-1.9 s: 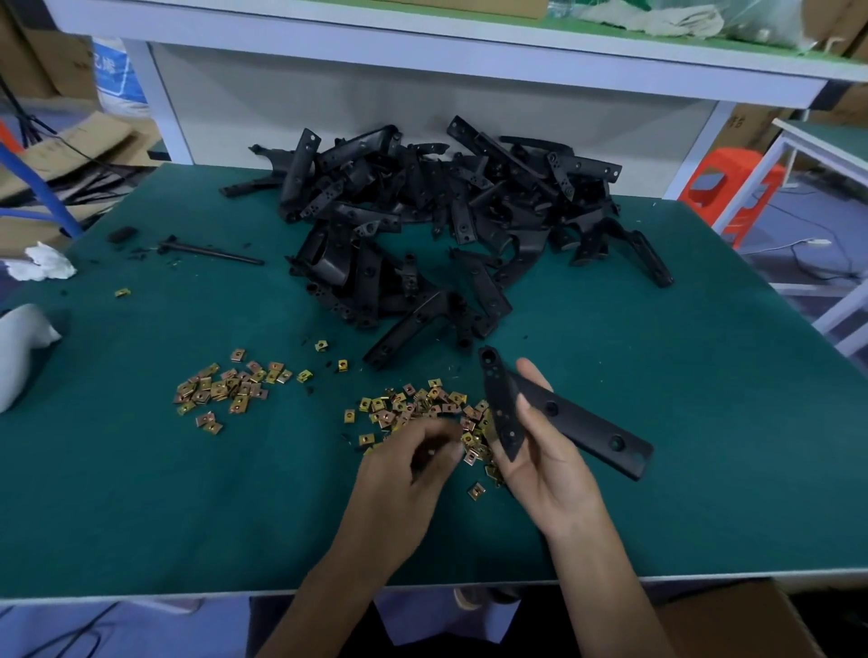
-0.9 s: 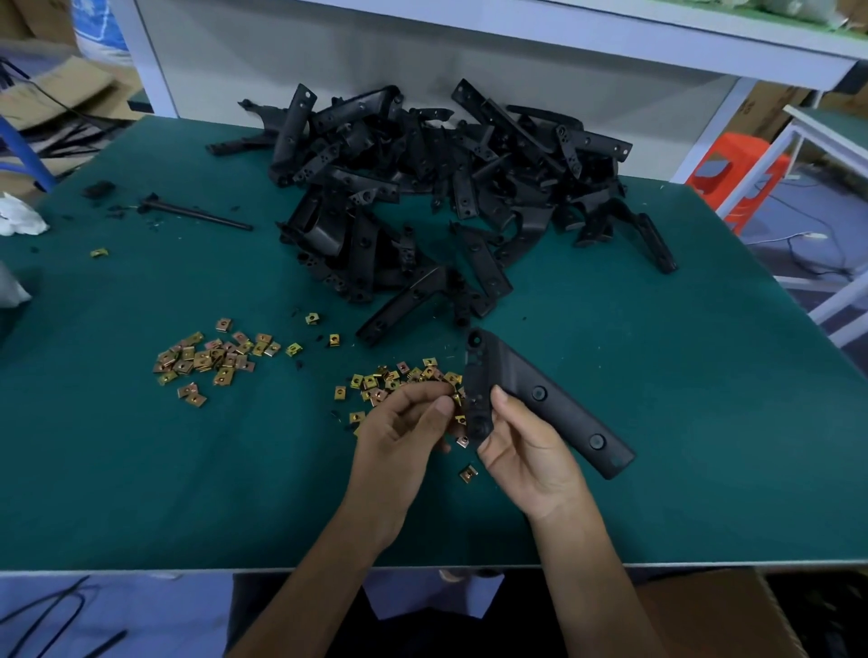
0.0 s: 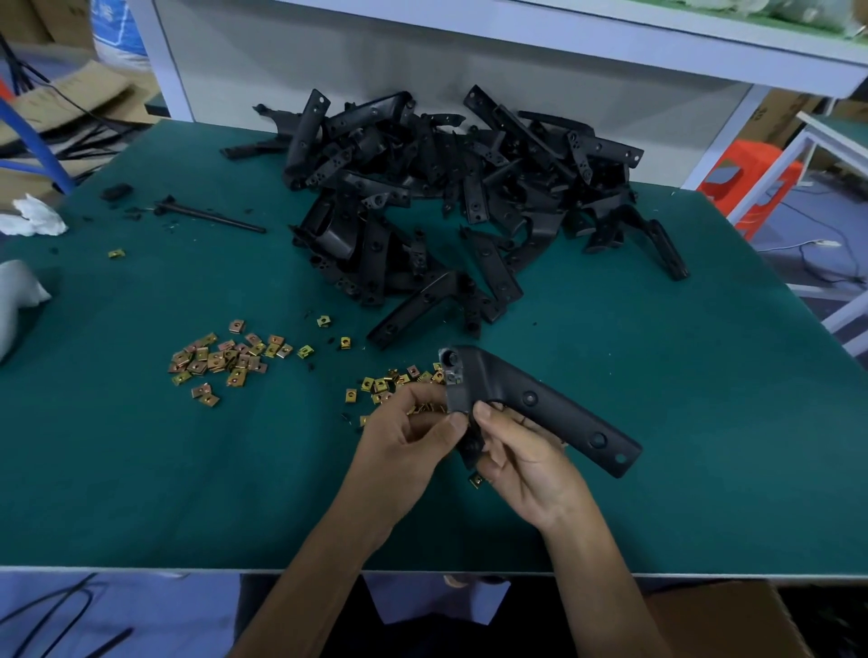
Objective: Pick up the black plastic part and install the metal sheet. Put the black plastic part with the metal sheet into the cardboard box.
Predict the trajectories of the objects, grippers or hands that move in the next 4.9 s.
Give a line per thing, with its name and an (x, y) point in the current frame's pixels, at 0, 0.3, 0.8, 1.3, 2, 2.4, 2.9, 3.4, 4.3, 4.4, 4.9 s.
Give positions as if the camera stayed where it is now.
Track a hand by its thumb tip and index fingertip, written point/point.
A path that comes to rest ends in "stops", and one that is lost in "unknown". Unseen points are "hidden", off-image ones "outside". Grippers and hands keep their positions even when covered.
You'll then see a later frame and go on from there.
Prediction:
black plastic angled part: (529, 397) (546, 394) (558, 393) (559, 393) (556, 395) (556, 396) (558, 395) (544, 396) hidden hidden hidden
black plastic angled part: (414, 305) (414, 305) (414, 305) (414, 305) (414, 305) (414, 305) (414, 305) (414, 305) (430, 293) (431, 292) (440, 285)
small brass metal clip: (474, 401) (479, 401) (493, 398) (497, 401) (494, 410) (491, 406) (497, 409) (481, 414) hidden hidden hidden
left hand: (462, 418)/(461, 402) (431, 364)/(442, 367) (423, 368)/(418, 364) (447, 359)/(458, 354) (472, 368)/(473, 350) (470, 363)/(471, 346) (477, 364)/(477, 350) (482, 368)/(481, 336) unknown
right hand: (473, 415)/(461, 408) (501, 405)/(501, 401) (514, 395)/(504, 391) (507, 389)/(493, 386) (508, 397)/(477, 383) (512, 401)/(492, 392) (514, 390)/(485, 383) (496, 390)/(475, 384) outside outside (684, 491)/(659, 464)

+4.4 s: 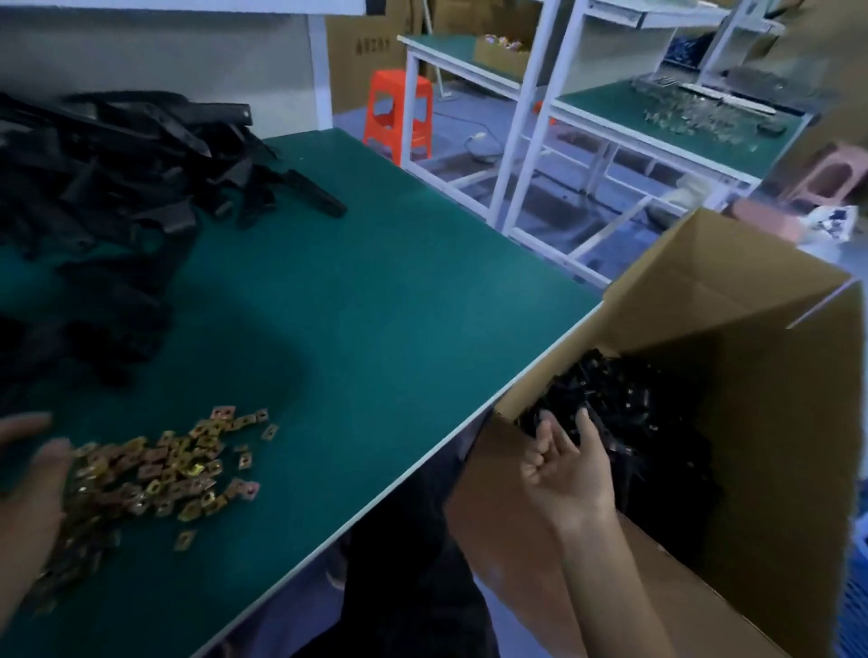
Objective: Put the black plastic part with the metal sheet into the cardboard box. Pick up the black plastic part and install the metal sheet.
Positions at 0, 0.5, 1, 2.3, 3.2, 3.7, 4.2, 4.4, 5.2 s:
black plastic angled part: outside outside (197, 459) (229, 393) (220, 398) (215, 394) (241, 393) (236, 396) (232, 398)
small brass metal clip: hidden hidden hidden (102, 480) (107, 462) (133, 454) (173, 423) (163, 430) (159, 438)
right hand: (574, 408)/(541, 416) (331, 420)/(315, 407) (252, 411)/(176, 422) (185, 396)/(148, 409) (135, 426)/(110, 433) (137, 428)/(101, 439) (184, 397)/(157, 385) (172, 404)/(143, 392) (167, 412)/(129, 409)

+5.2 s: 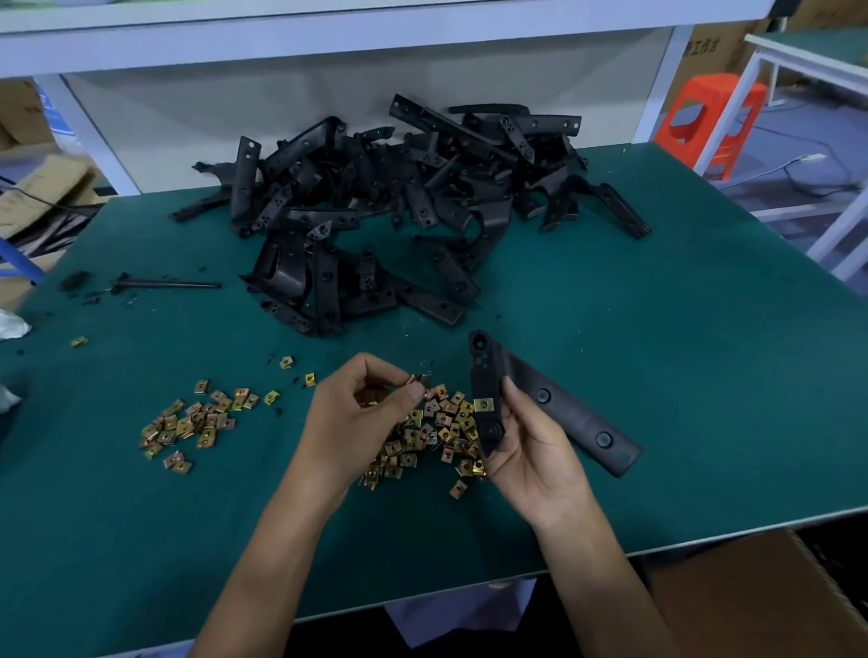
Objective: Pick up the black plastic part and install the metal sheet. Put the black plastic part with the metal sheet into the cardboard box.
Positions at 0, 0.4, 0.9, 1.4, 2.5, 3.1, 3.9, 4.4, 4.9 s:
black plastic angled part: (427, 303) (427, 303) (427, 303) (427, 303) (427, 303) (427, 303) (597, 287) (623, 372) (623, 387)
small brass metal clip: (412, 380) (404, 379) (428, 374) (454, 373) hidden hidden hidden hidden hidden
left hand: (418, 386)/(408, 385) (400, 384)/(408, 372) (429, 384)/(433, 373) (445, 376)/(441, 364) unknown
right hand: (495, 386)/(470, 372) (496, 387)/(471, 375) (489, 386)/(461, 376) (483, 390)/(452, 378) outside (466, 318)/(472, 299) (653, 292)/(655, 282) (597, 361)/(629, 359) (609, 375)/(602, 342)

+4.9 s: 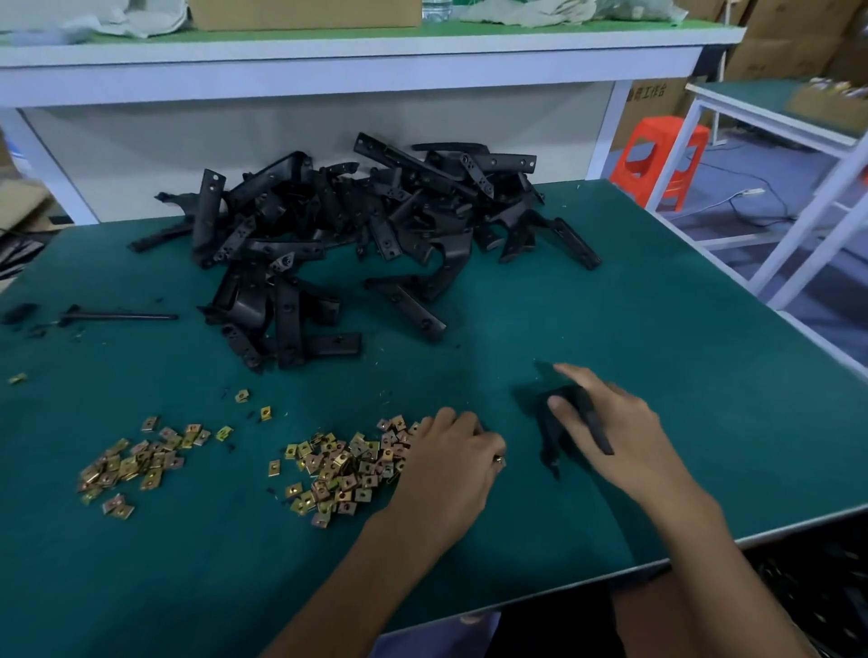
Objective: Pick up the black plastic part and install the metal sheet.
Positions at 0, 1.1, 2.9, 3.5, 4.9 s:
black plastic angled part: (570, 415) (501, 452) (550, 472) (547, 478) (528, 482)
small brass metal clip: hidden (425, 466) hidden (469, 476) (453, 506)
left hand: (504, 451)/(503, 445) (425, 473)/(429, 467) (435, 431)/(440, 431) (419, 429)/(428, 416) (446, 461)/(444, 438)
right hand: (559, 403)/(552, 371) (449, 437)/(437, 397) (539, 455)/(488, 479) (505, 447)/(478, 477) (472, 475)/(460, 486)

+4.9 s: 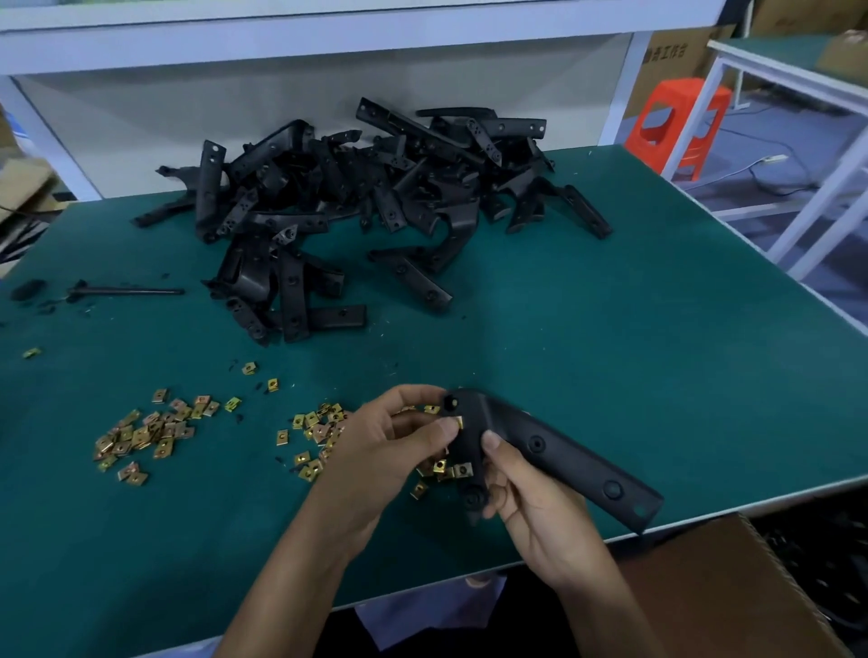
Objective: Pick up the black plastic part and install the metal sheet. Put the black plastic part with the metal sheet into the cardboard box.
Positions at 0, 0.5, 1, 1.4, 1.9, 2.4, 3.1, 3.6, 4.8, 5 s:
black plastic angled part: (414, 278) (414, 278) (414, 278) (414, 278) (433, 307) (571, 365) (588, 423) (564, 436) (541, 435) (554, 432)

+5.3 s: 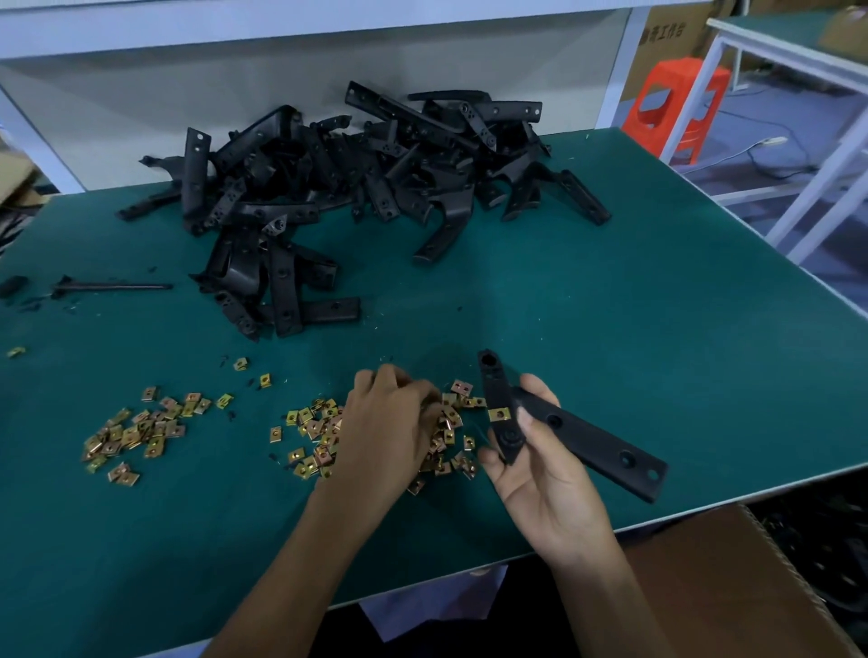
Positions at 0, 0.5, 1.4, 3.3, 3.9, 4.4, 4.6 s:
black plastic angled part: (560, 425) (554, 425) (543, 430) hidden hidden hidden hidden
black plastic angled part: (450, 220) (450, 220) (450, 220) (450, 220) (450, 222) (486, 268) (545, 309)
small brass metal clip: (499, 414) (493, 425) (472, 440) hidden hidden hidden hidden
left hand: (437, 397)/(438, 390) (413, 377)/(430, 384) (449, 399)/(462, 387) (508, 465)/(529, 447) (380, 453)/(395, 442) (356, 455)/(372, 445) (380, 453)/(401, 444)
right hand: (513, 415)/(519, 381) (504, 419)/(508, 382) (484, 433)/(495, 378) (852, 554)/(817, 550) (444, 269)/(429, 239) (490, 310)/(503, 275) (563, 327)/(562, 301)

